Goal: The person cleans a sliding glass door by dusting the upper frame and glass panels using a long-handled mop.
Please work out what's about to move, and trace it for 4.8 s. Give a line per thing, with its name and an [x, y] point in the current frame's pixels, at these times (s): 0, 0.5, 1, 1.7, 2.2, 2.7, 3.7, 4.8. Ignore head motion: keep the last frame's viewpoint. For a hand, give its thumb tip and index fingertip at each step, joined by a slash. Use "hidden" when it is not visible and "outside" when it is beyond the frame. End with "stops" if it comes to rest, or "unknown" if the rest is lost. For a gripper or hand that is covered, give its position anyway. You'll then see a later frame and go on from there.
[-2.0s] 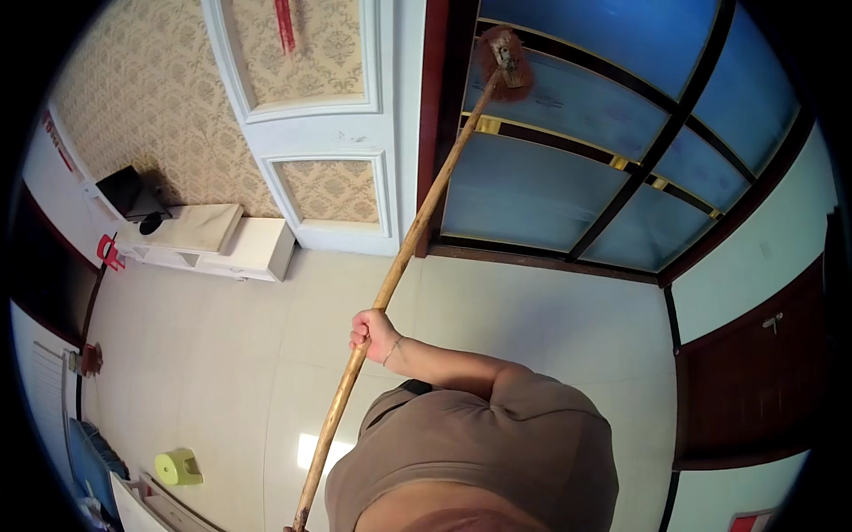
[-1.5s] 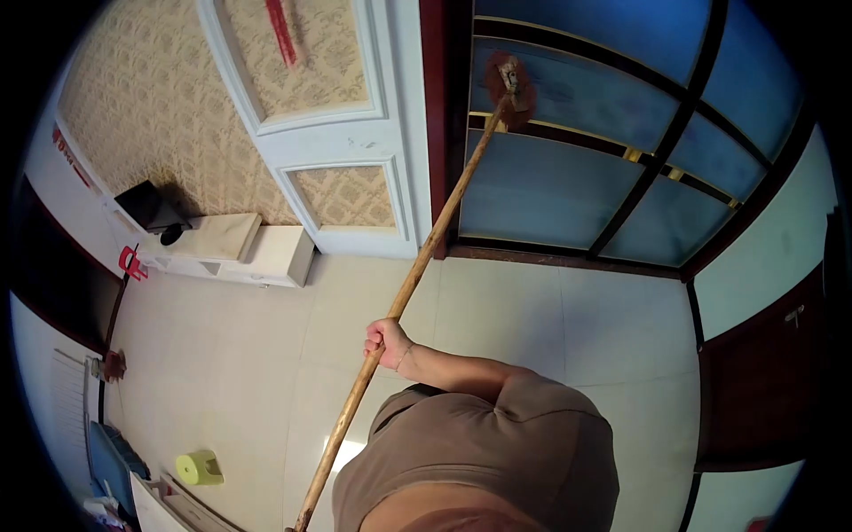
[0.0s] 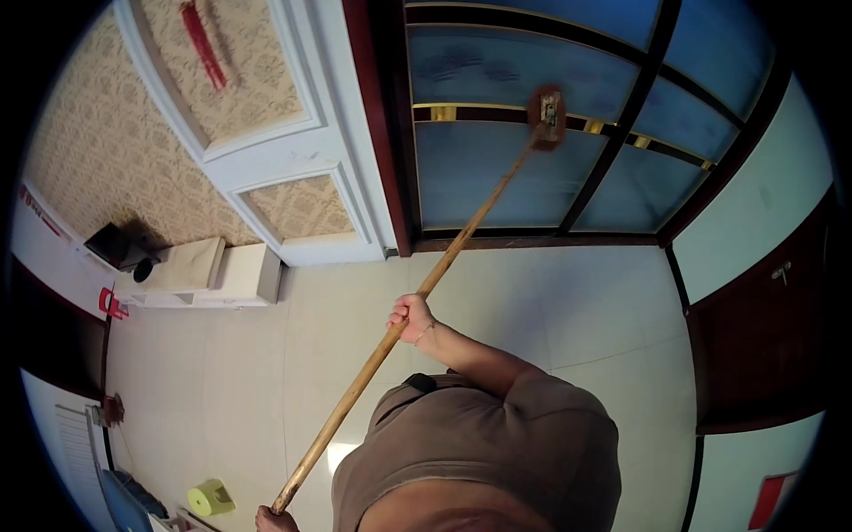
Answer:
long wooden-handled mop: [425, 290] [348, 338] [348, 341] [475, 241] [474, 236] [393, 293] [353, 361] [451, 289]
left hand: [277, 514]/[275, 516] outside outside [302, 460]/[301, 462] [291, 455]/[290, 456] [332, 517]/[331, 521] outside [272, 485]/[274, 493]
right hand: [397, 301]/[405, 304] [321, 361]/[330, 364] [325, 368]/[333, 370] [451, 250]/[458, 254] [452, 240]/[461, 245] [354, 325]/[362, 330] [328, 391]/[336, 390] [436, 288]/[442, 291]

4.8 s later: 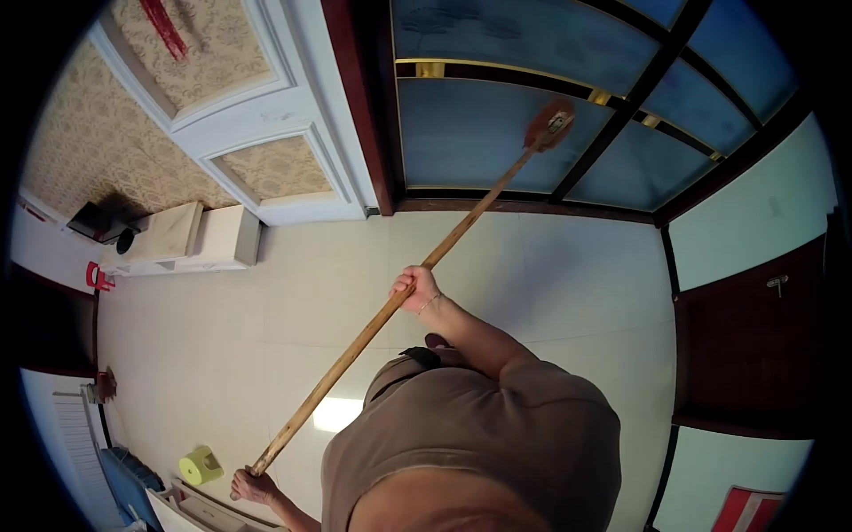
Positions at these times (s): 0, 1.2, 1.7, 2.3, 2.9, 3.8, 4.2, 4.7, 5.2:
long wooden-handled mop: [421, 273] [342, 331] [319, 360] [332, 351] [367, 302] [453, 249] [399, 283] [306, 366] [305, 357]
left hand: [247, 469]/[249, 476] outside outside outside [259, 518]/outside [282, 341]/[284, 354] [224, 447]/[229, 458] outside outside
right hand: [405, 271]/[411, 275] [322, 340]/[329, 344] [294, 383]/[299, 384] [311, 371]/[318, 372] [361, 292]/[368, 299] [465, 228]/[465, 234] [409, 252]/[408, 262] [298, 353]/[302, 360] [282, 378]/[284, 379]

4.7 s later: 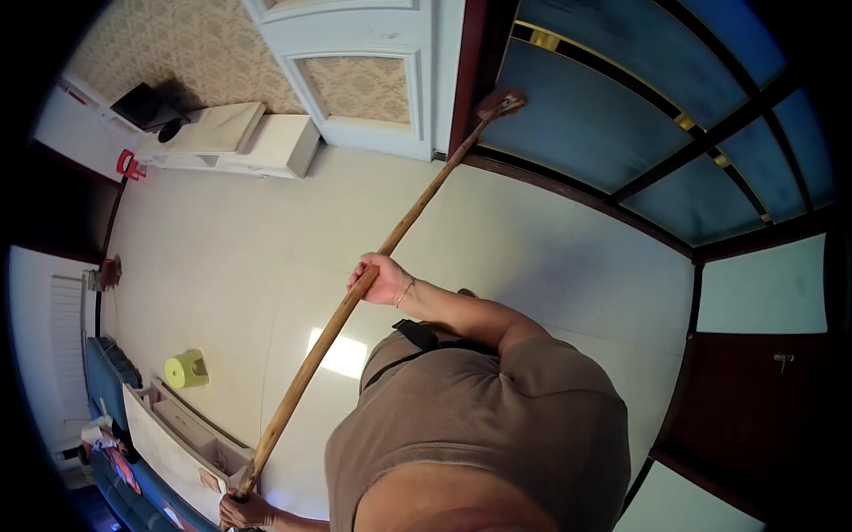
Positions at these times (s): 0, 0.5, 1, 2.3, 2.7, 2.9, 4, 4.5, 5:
long wooden-handled mop: [371, 273] [364, 266] [479, 225] [385, 278] [400, 272] [439, 250] [521, 233] [503, 229] [492, 255]
left hand: [228, 489]/[234, 498] [223, 470]/[229, 481] [251, 368]/[251, 376] [256, 493]/[261, 502] [253, 466]/[256, 475] [251, 426]/[251, 434] [358, 311]/[356, 323] [332, 348]/[331, 368] [340, 525]/[342, 530]
right hand: [363, 258]/[366, 266] [344, 278]/[344, 280] [474, 214]/[475, 217] [368, 286]/[371, 288] [381, 285]/[383, 288] [428, 251]/[429, 255] [525, 220]/[527, 224] [494, 219]/[495, 224] [458, 244]/[463, 248]

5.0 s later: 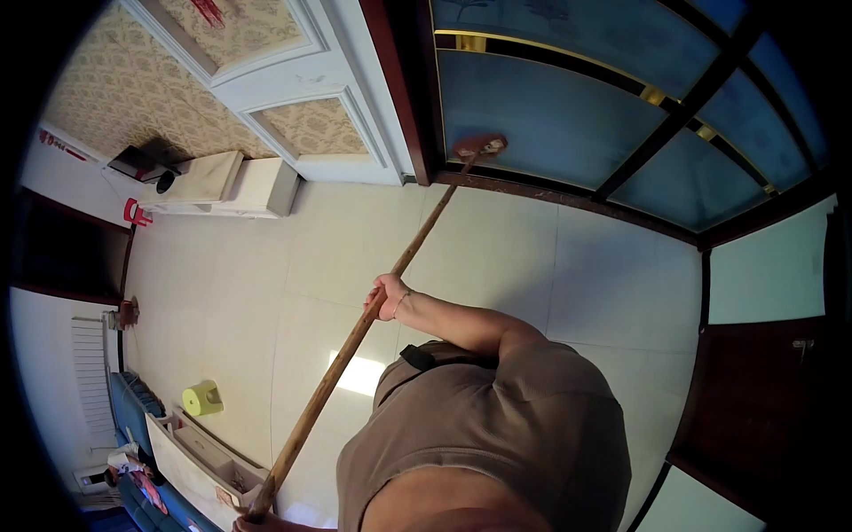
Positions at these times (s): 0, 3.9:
long wooden-handled mop: [381, 298] [760, 209]
left hand: [233, 509]/[244, 517] [642, 408]/[631, 412]
right hand: [374, 283]/[379, 286] [768, 287]/[765, 285]

